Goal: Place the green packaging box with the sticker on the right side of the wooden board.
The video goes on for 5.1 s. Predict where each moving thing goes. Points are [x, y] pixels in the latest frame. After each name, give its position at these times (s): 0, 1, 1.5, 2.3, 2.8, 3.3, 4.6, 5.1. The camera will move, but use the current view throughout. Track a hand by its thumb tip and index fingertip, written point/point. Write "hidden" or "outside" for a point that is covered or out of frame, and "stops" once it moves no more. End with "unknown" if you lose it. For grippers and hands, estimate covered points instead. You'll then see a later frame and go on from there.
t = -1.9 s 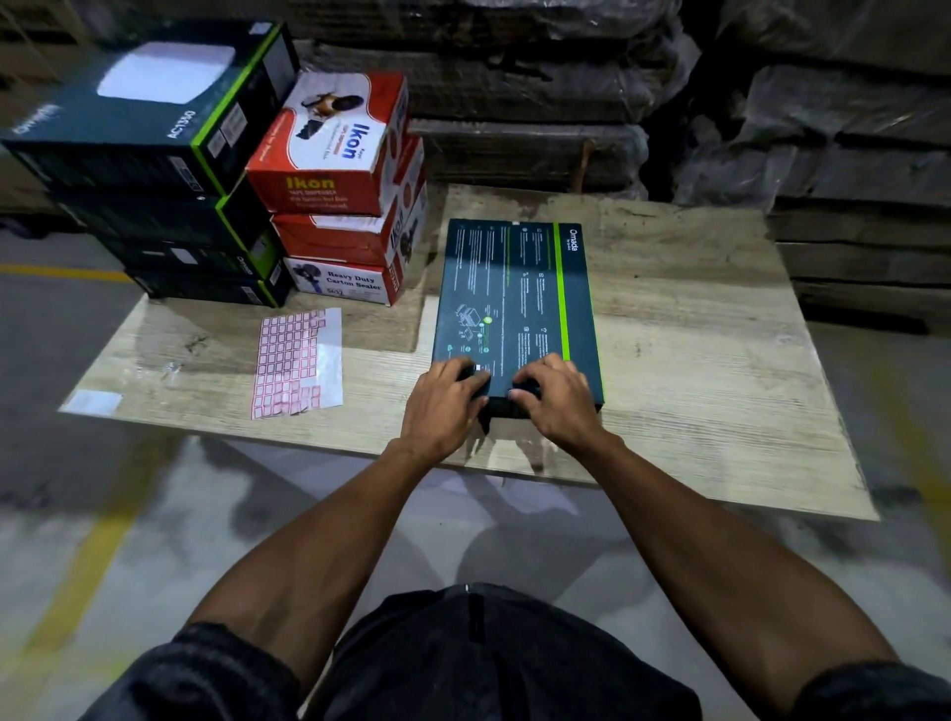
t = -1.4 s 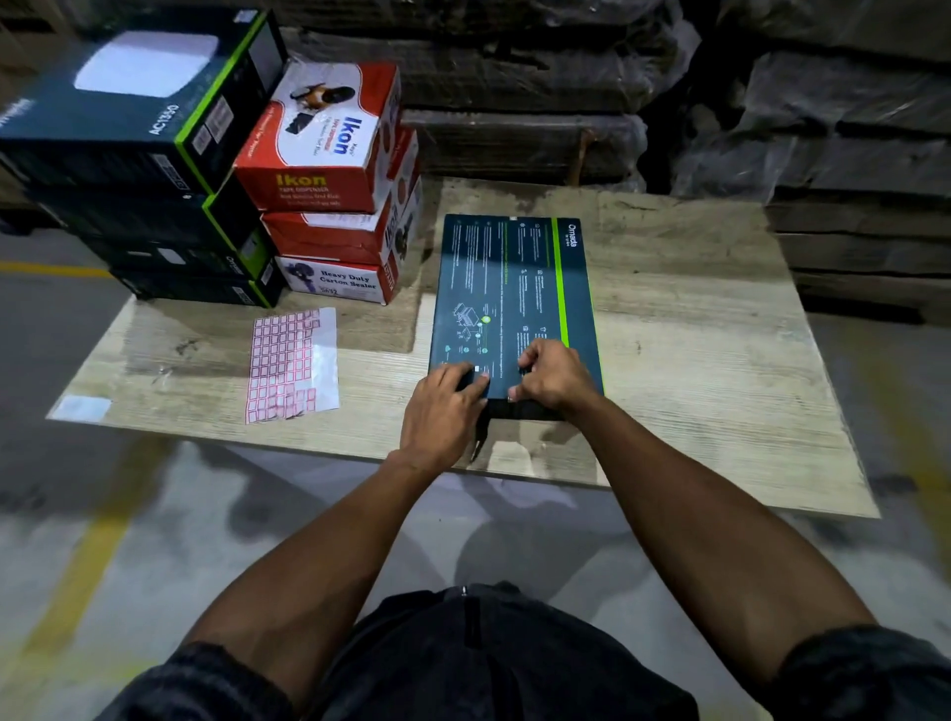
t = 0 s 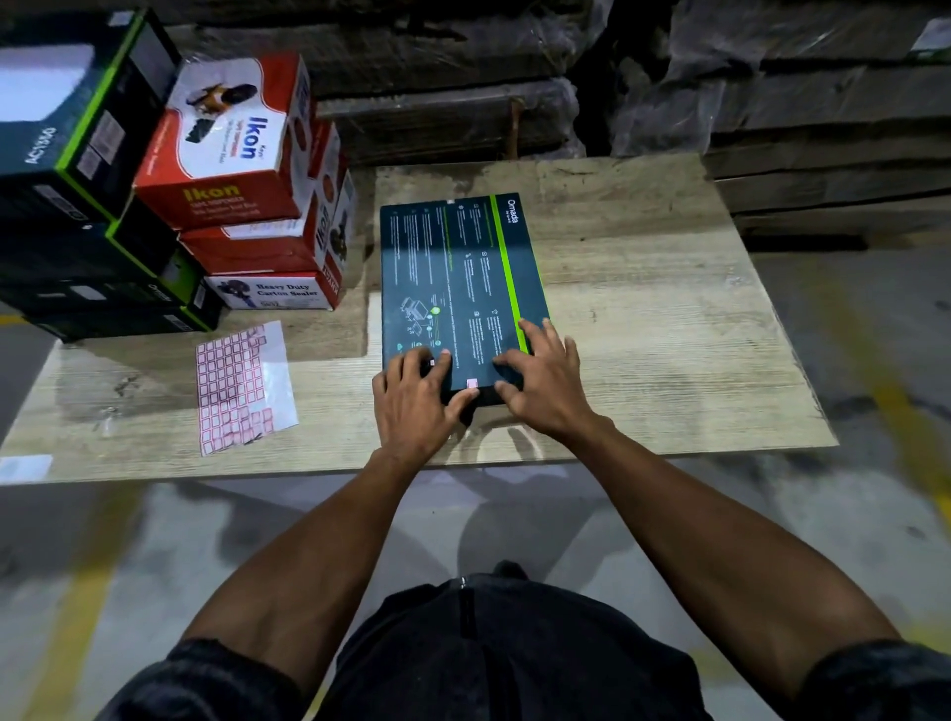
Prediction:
dark green Omada box: [462, 291] [462, 291] [462, 291] [462, 291] [462, 291] [462, 291] [463, 310] [485, 282]
left hand: [472, 389]/[442, 356] [449, 389]/[418, 347] [450, 389]/[418, 348] [440, 392]/[419, 340] [444, 383]/[420, 341] [445, 382]/[420, 343] [422, 318]/[393, 304] [447, 290]/[429, 270]
right hand: [499, 383]/[497, 361] [468, 372]/[504, 315] [468, 375]/[501, 321] [467, 383]/[505, 326] [470, 372]/[501, 327] [470, 375]/[501, 329] [481, 312]/[545, 298] [507, 294]/[560, 281]

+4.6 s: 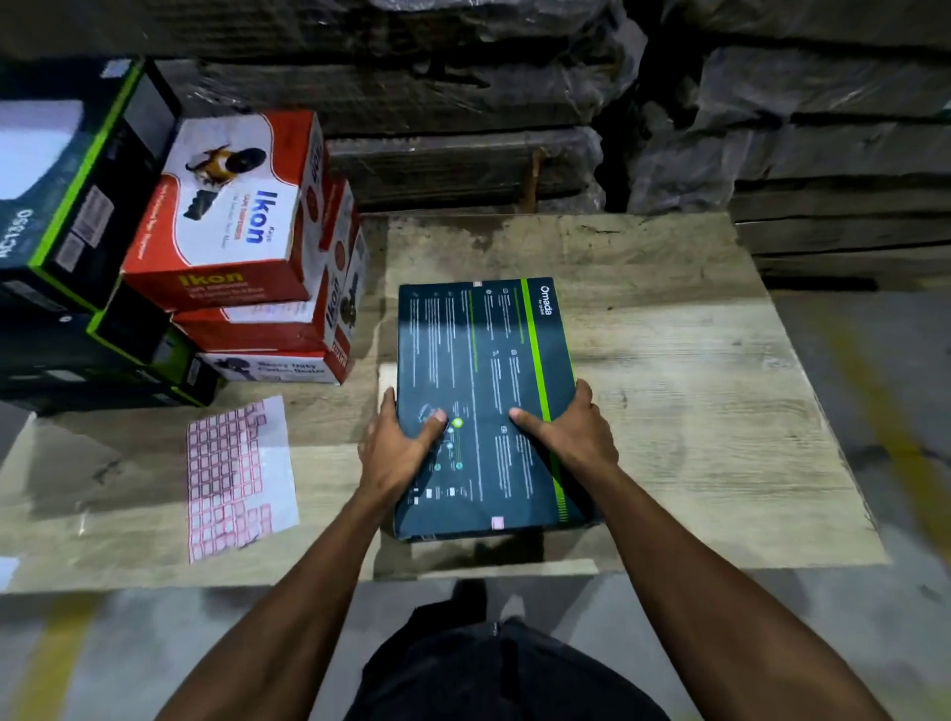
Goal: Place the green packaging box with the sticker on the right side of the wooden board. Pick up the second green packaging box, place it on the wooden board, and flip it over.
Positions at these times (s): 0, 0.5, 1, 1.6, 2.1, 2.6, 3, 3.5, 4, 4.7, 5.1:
dark green Omada box: [486, 401] [514, 385] [640, 334] [680, 323] [672, 304] [688, 296] [701, 295] stops
dark green Omada box: [67, 178] [67, 178] [67, 178] [67, 178] [67, 178] [67, 178] [67, 178] [67, 178] [67, 178] outside outside
left hand: [441, 411]/[407, 385] [472, 389]/[450, 360] [623, 324]/[579, 277] [697, 311]/[638, 273] [687, 293]/[636, 260] [646, 373]/[612, 351] [497, 495]/[453, 482] [190, 487]/[174, 473] outside outside outside
right hand: [507, 409]/[573, 385] [538, 393]/[592, 370] [684, 337]/[749, 299] [740, 315]/[780, 283] [737, 296]/[769, 265] [699, 358]/[703, 334] [554, 462]/[536, 429] [284, 459]/[285, 427] outside/[7, 122] [3, 162]/[122, 136] outside/[104, 201]

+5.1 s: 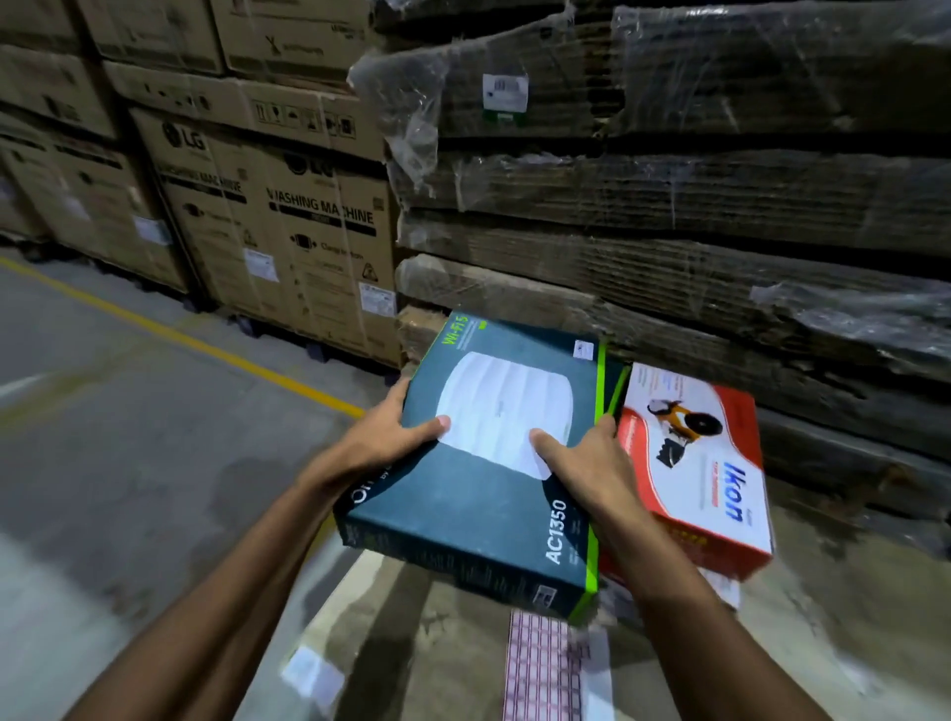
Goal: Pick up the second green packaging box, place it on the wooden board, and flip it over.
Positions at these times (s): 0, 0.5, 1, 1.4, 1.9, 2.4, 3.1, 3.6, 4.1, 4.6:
dark green Omada box: [487, 450] [496, 529] [700, 678] outside outside outside outside outside outside outside
left hand: [451, 423]/[432, 386] [436, 547]/[403, 462] outside/[579, 608] outside outside outside outside outside outside/[949, 648] outside
right hand: [533, 431]/[603, 420] [550, 552]/[620, 468] outside/[898, 682] outside outside outside outside outside outside outside

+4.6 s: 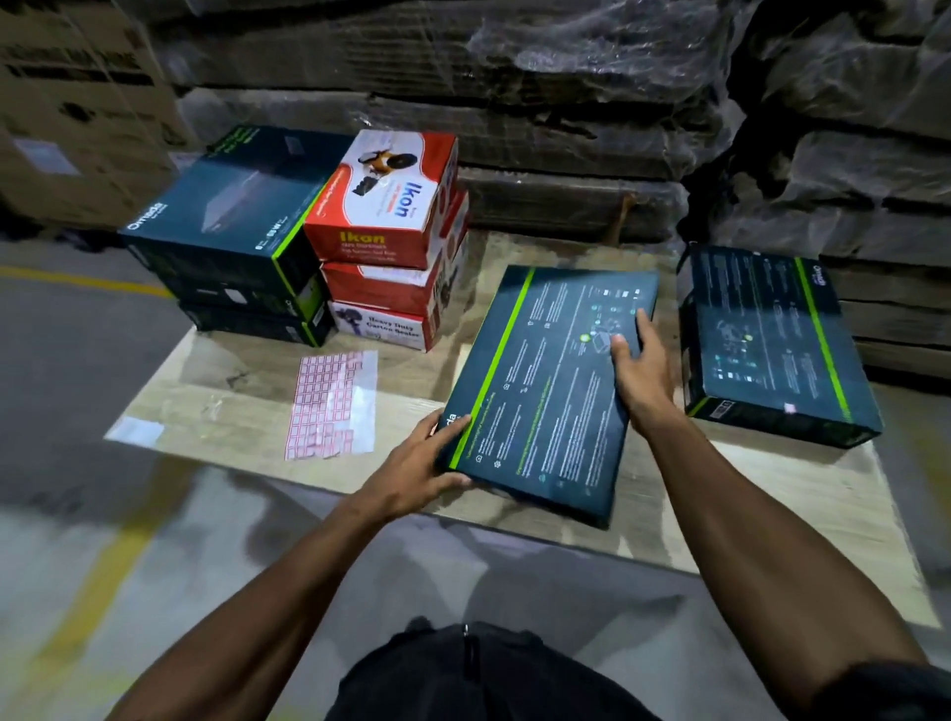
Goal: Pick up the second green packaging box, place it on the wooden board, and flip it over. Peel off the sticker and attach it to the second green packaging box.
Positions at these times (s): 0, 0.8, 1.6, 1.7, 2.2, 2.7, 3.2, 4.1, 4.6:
dark green Omada box: [553, 384] [556, 344] [550, 363] stops
left hand: [469, 481]/[467, 413] [498, 387]/[476, 356] [457, 446]/[445, 418] [427, 444]/[419, 421] [300, 434]/[305, 412] [308, 440]/[317, 414] [306, 446]/[313, 425] [312, 433]/[319, 416] [450, 423]/[451, 382]
right hand: [616, 334]/[640, 311] [609, 374]/[626, 356] [567, 423]/[581, 396] [539, 424]/[550, 400] [376, 423]/[379, 409] [349, 436]/[349, 431] [352, 430]/[349, 424] [364, 411]/[362, 391] [499, 442]/[536, 386]

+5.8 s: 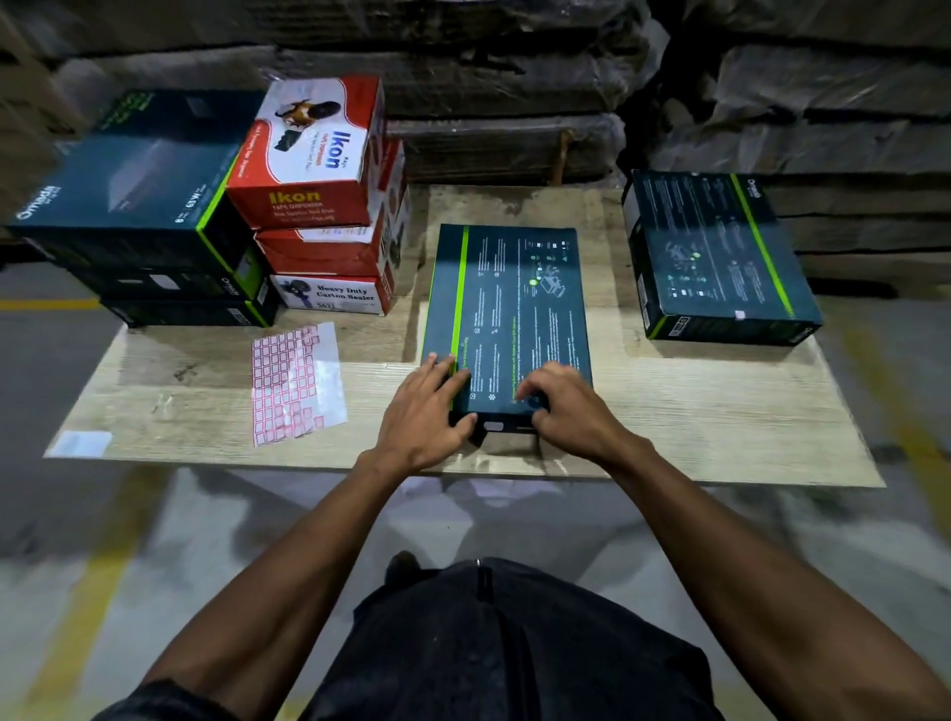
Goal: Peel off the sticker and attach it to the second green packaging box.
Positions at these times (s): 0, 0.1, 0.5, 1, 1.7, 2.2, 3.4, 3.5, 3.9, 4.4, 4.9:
left hand: [474, 413]/[462, 366] [489, 417]/[473, 367] [501, 416]/[477, 372] [507, 411]/[478, 375] [504, 414]/[477, 375] [503, 413]/[478, 373] [507, 413]/[477, 380] [509, 414]/[478, 380] [507, 411]/[477, 381] [481, 410]/[457, 357] [479, 406]/[456, 362]
right hand: [546, 413]/[518, 401] [543, 417]/[516, 409] [531, 419]/[511, 413] [512, 413]/[506, 405] [502, 392]/[505, 399] [503, 391]/[505, 398] [550, 398]/[544, 384] [550, 398]/[544, 384] [544, 399]/[542, 384] [503, 409]/[522, 385] [502, 406]/[543, 338]

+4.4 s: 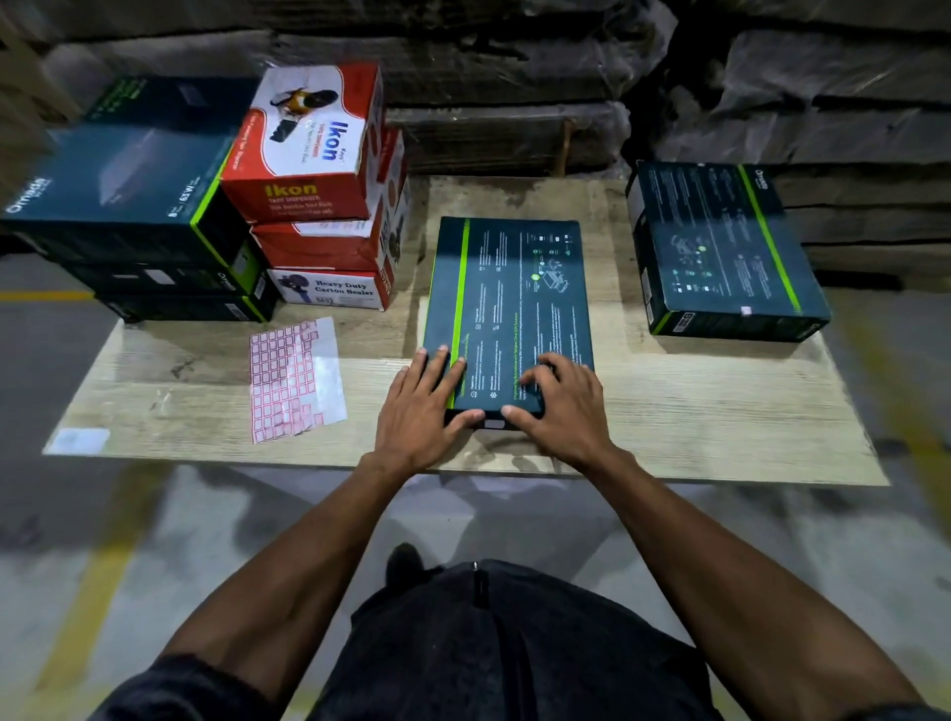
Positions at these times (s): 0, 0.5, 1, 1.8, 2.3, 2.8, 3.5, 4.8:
left hand: [482, 409]/[458, 354] [480, 405]/[457, 359] [480, 404]/[457, 361] [513, 411]/[479, 352] [511, 410]/[480, 353] [510, 411]/[477, 356] [512, 409]/[477, 357] [479, 400]/[458, 353]
right hand: [505, 407]/[523, 382] [503, 404]/[545, 334] [501, 400]/[543, 338] [526, 392]/[545, 343] [528, 390]/[544, 344] [527, 391]/[543, 344] [525, 393]/[544, 341] [499, 397]/[540, 347]

